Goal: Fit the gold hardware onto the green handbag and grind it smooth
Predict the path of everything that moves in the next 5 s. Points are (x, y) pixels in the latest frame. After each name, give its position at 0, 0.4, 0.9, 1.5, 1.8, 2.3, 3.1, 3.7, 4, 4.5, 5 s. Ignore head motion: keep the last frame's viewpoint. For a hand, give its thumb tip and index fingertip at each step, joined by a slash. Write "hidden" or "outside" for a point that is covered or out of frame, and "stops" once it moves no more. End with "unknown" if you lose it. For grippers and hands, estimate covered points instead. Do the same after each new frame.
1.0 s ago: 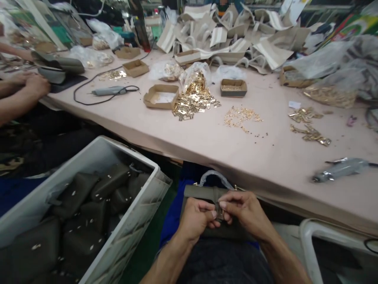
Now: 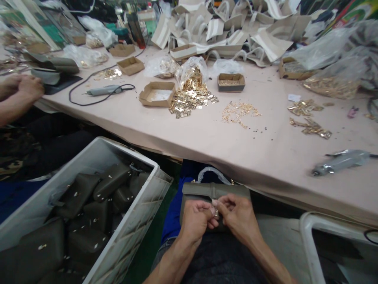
olive green handbag: (215, 205) (217, 205) (218, 207) (221, 206) (221, 207) (222, 208) (220, 209) (219, 209) (223, 213) (221, 214) (220, 216)
gold clasp plate: (216, 210) (217, 215) (218, 217) (221, 218) (221, 217) (220, 219) (219, 216) (217, 204) (222, 197) stops
left hand: (218, 210)/(218, 213) (222, 215)/(220, 220) (218, 206)/(220, 215) (223, 207)/(220, 215) (223, 207)/(218, 214) (225, 210)/(218, 215) (220, 211)/(216, 219) (214, 200)/(216, 207) (218, 202)/(222, 193) (222, 198)/(225, 192) (222, 198)/(224, 195)
right hand: (214, 202)/(217, 208) (217, 206)/(219, 218) (219, 210)/(220, 222) (220, 216)/(226, 233) (219, 217)/(226, 234) (220, 218)/(228, 237) (216, 221)/(221, 234) (226, 200)/(223, 203) (226, 190)/(226, 197) (222, 193)/(220, 195) (222, 185)/(221, 198)

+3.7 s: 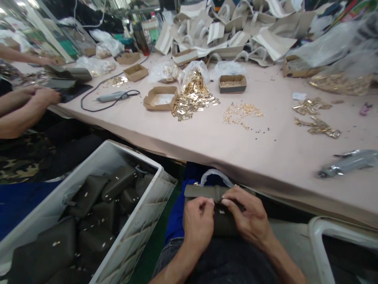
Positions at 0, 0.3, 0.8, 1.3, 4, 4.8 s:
olive green handbag: (219, 210) (222, 214) (221, 215) (220, 216) hidden (209, 201)
gold clasp plate: (217, 204) (222, 198) (220, 195) (221, 196) hidden hidden
thin gold backing plate: hidden hidden hidden hidden (189, 142) (207, 179)
left hand: (214, 200)/(216, 207) (218, 202)/(222, 194) (222, 198)/(225, 193) (222, 199)/(224, 196) unknown
right hand: (226, 201)/(223, 204) (225, 191)/(226, 198) (222, 194)/(220, 196) (222, 186)/(221, 199) (193, 145)/(195, 147) (210, 186)/(204, 182)

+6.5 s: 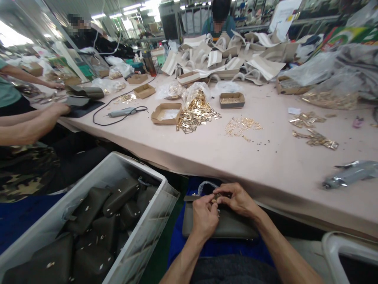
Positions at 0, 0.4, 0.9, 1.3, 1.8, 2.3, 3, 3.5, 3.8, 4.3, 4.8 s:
thin gold backing plate: (215, 199) (214, 195) (212, 195) (212, 195) (213, 189) stops
left hand: (218, 202)/(221, 200) (214, 200)/(219, 198) (212, 200)/(218, 203) (214, 197)/(219, 196) (214, 193)/(214, 193) (211, 193)/(214, 192) (210, 195)/(213, 193) (210, 194)/(212, 193) (212, 194)/(213, 193) stops
right hand: (218, 200)/(214, 196) (216, 196)/(213, 193) (216, 197)/(210, 195) (214, 192)/(212, 191) (215, 184)/(213, 184) (214, 186)/(210, 186) (214, 187)/(210, 187) (214, 185)/(212, 187) (215, 186)/(213, 187) stops

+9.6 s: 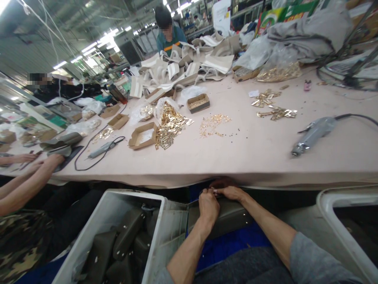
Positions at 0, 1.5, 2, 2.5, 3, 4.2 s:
olive green handbag: (221, 218) (218, 219) (219, 218) (216, 217) (213, 225) (214, 222)
thin gold backing plate: hidden (212, 196) (212, 195) (211, 193) (209, 204) hidden
left hand: (212, 197)/(214, 193) (212, 199)/(213, 192) (211, 198)/(214, 194) (210, 196)/(212, 196) (209, 205)/(210, 206) (209, 211)/(214, 211)
right hand: (213, 192)/(210, 189) (214, 193)/(210, 190) (215, 193)/(211, 190) (214, 191)/(210, 190) (207, 197)/(207, 200) (207, 203)/(206, 204)

